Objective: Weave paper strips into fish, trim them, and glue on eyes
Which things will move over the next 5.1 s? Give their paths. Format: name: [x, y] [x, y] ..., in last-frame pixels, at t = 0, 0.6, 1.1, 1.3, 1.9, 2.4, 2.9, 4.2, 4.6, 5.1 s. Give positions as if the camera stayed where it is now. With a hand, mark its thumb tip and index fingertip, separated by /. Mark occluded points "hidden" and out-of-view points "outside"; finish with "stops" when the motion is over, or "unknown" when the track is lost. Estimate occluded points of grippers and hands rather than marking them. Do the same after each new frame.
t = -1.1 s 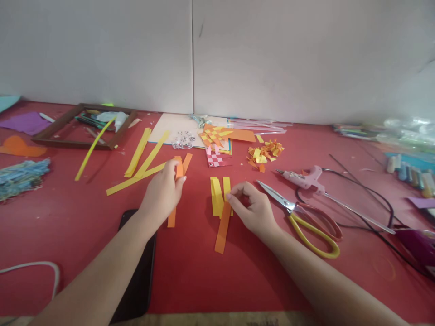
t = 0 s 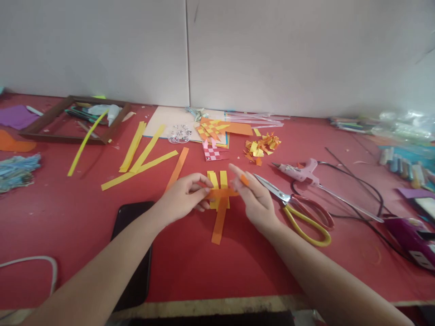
orange paper strip: [224, 193] [217, 198] [211, 189] [214, 187] [215, 182] [216, 179] [216, 180] [221, 203] [221, 202] [205, 201]
left hand: [212, 188]/[212, 189] [224, 200]/[217, 203] [216, 189]/[211, 183] [214, 185]/[207, 185] [208, 179]/[207, 169] [205, 178]/[206, 174] [203, 176]/[203, 176] [224, 208]/[219, 212] [220, 206]/[218, 213] [216, 187]/[214, 195]
right hand: [238, 181]/[229, 165] [216, 219]/[209, 182] [226, 185]/[229, 179] [226, 184]/[231, 179] [231, 180]/[235, 176] [233, 177]/[238, 171] [233, 179]/[239, 169] [223, 202]/[227, 206] [223, 203]/[227, 205] [228, 194]/[231, 196]

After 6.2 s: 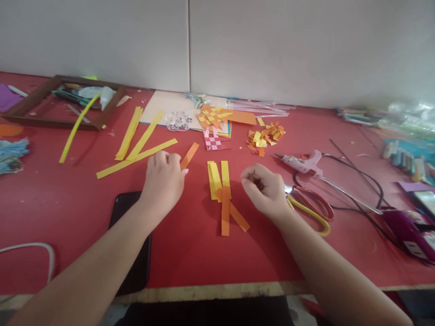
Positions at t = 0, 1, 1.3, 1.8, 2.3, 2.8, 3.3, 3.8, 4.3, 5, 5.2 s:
orange paper strip: [188, 158] [235, 181] [247, 177] [237, 182] [223, 191] [222, 184] [227, 182] [223, 172] [223, 169] [220, 163] [221, 164]
left hand: [182, 169]/[180, 163] [224, 194]/[213, 179] [222, 186]/[221, 175] [211, 168]/[199, 169] [210, 168]/[208, 158] [223, 187]/[230, 185] [216, 170]/[216, 166] [212, 164]/[212, 160] [208, 164]/[208, 162] [201, 159]/[201, 157] [201, 159]/[201, 157]
right hand: [245, 181]/[245, 184] [228, 185]/[220, 189] [248, 166]/[241, 166] [238, 188]/[238, 183] [232, 185]/[228, 189] [221, 192]/[236, 198] [239, 182]/[234, 171] [237, 175]/[242, 170] [241, 167]/[246, 166] [243, 166]/[245, 167] [246, 166]/[245, 163]

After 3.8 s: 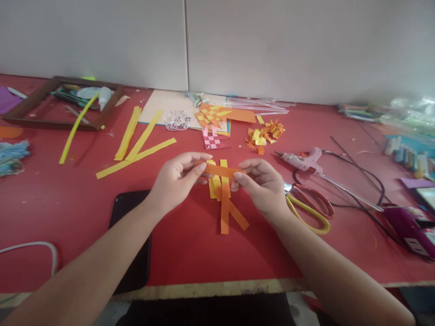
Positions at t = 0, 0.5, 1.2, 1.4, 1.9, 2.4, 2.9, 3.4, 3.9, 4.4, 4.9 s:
orange paper strip: [222, 171] [221, 168] [218, 162] [219, 163] [221, 169] [221, 174] [221, 190] [224, 194] [221, 194] [203, 221] [198, 223]
left hand: [210, 164]/[210, 160] [206, 163]/[207, 161] [199, 158]/[200, 156] [200, 159]/[200, 157] [204, 163]/[203, 160] [208, 171]/[209, 169] [224, 197]/[214, 202] [226, 199]/[224, 206] [226, 199]/[222, 205] [222, 203]/[219, 212] [220, 203]/[215, 210]
right hand: [236, 174]/[241, 169] [239, 166]/[244, 165] [242, 165]/[244, 166] [245, 165]/[244, 162] [239, 168]/[240, 169] [236, 168]/[237, 174] [225, 183]/[229, 187] [227, 187]/[227, 195] [225, 192]/[226, 197] [223, 198]/[226, 199] [223, 199]/[227, 199]

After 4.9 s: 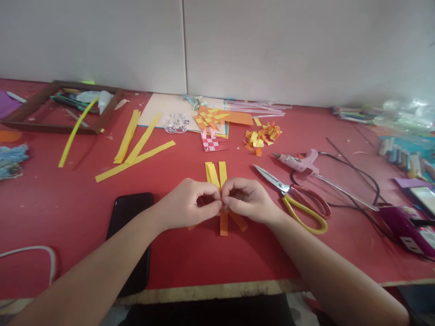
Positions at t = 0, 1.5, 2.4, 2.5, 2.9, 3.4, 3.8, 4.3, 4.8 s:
orange paper strip: [224, 222] [222, 218] [226, 194] [232, 188] [231, 173] [216, 154] [208, 150] stops
orange paper strip: [197, 225] [172, 169] [172, 169] [172, 169] [172, 169] [172, 169] [169, 159] [203, 172] [205, 153]
left hand: [219, 204]/[214, 212] [203, 179]/[213, 170] [225, 199]/[215, 197] [224, 193]/[215, 194] [205, 173]/[205, 170] [175, 158]/[170, 140] [176, 168]/[170, 157] [199, 164]/[196, 156] [194, 156]/[187, 155]
right hand: [222, 201]/[226, 201] [220, 199]/[223, 193] [226, 185]/[227, 186] [231, 186]/[234, 190] [253, 165]/[258, 176] [232, 155]/[233, 154] [229, 144]/[227, 143] [216, 167]/[213, 151] [233, 153]/[230, 149]

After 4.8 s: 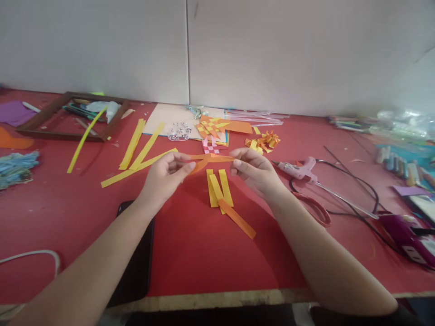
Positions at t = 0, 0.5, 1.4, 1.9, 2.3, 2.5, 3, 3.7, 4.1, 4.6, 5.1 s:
orange paper strip: [237, 218] [237, 218] [238, 220] [233, 199] [232, 198] [224, 175] [212, 159] stops
yellow paper strip: [211, 190] [211, 190] [211, 190] [211, 190] [211, 190] [211, 190] [211, 190] [213, 217] [209, 218] [211, 222] [212, 219]
yellow paper strip: [217, 191] [217, 191] [217, 191] [217, 191] [217, 191] [217, 191] [217, 191] [226, 227] [226, 225] [228, 233] [228, 228]
yellow paper strip: [226, 187] [226, 187] [226, 187] [226, 187] [226, 187] [226, 187] [226, 187] [236, 214] [233, 210] [229, 208] [229, 208]
left hand: [197, 164]/[190, 163] [184, 160]/[176, 149] [197, 165]/[197, 166] [218, 199]/[208, 194] [214, 194]/[208, 193] [202, 178]/[196, 179] [189, 170]/[195, 164] [206, 216]/[212, 191] [199, 185]/[206, 174] [198, 189]/[210, 190] [211, 202]/[207, 195]
right hand: [233, 161]/[231, 157] [230, 163]/[227, 166] [227, 213]/[232, 211] [221, 184]/[219, 186] [220, 187]/[214, 187] [225, 175]/[221, 172] [228, 155]/[222, 154] [222, 209]/[222, 207] [213, 213]/[217, 207] [209, 213]/[213, 209] [215, 197]/[219, 200]

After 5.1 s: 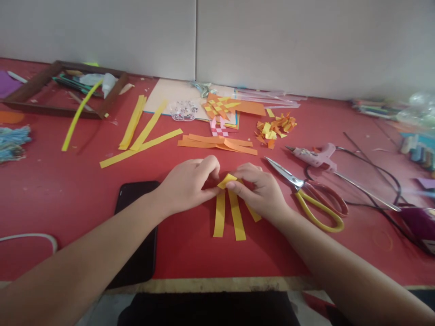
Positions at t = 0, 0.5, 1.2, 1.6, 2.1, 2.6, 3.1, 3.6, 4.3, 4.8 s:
yellow paper strip: [220, 205] [219, 187] [220, 186] [218, 185] [218, 186] [219, 185] [218, 175] stops
yellow paper strip: [237, 216] [237, 216] [230, 200] [230, 201] [229, 202] [231, 204] [230, 205] stops
left hand: [219, 187]/[215, 179] [216, 180]/[217, 182] [219, 191]/[217, 180] [216, 187]/[215, 179] [215, 187]/[215, 180] [219, 190]/[215, 191] [222, 198]/[218, 190] [224, 202]/[218, 192] [225, 201]/[224, 194] [223, 201]/[223, 194]
right hand: [225, 181]/[227, 185] [236, 182]/[235, 182] [233, 191]/[230, 186] [232, 193]/[227, 186] [231, 195]/[226, 187] [229, 193]/[225, 186] [228, 192]/[225, 186] [229, 192]/[225, 185] [228, 191]/[223, 185] [241, 191]/[232, 180]

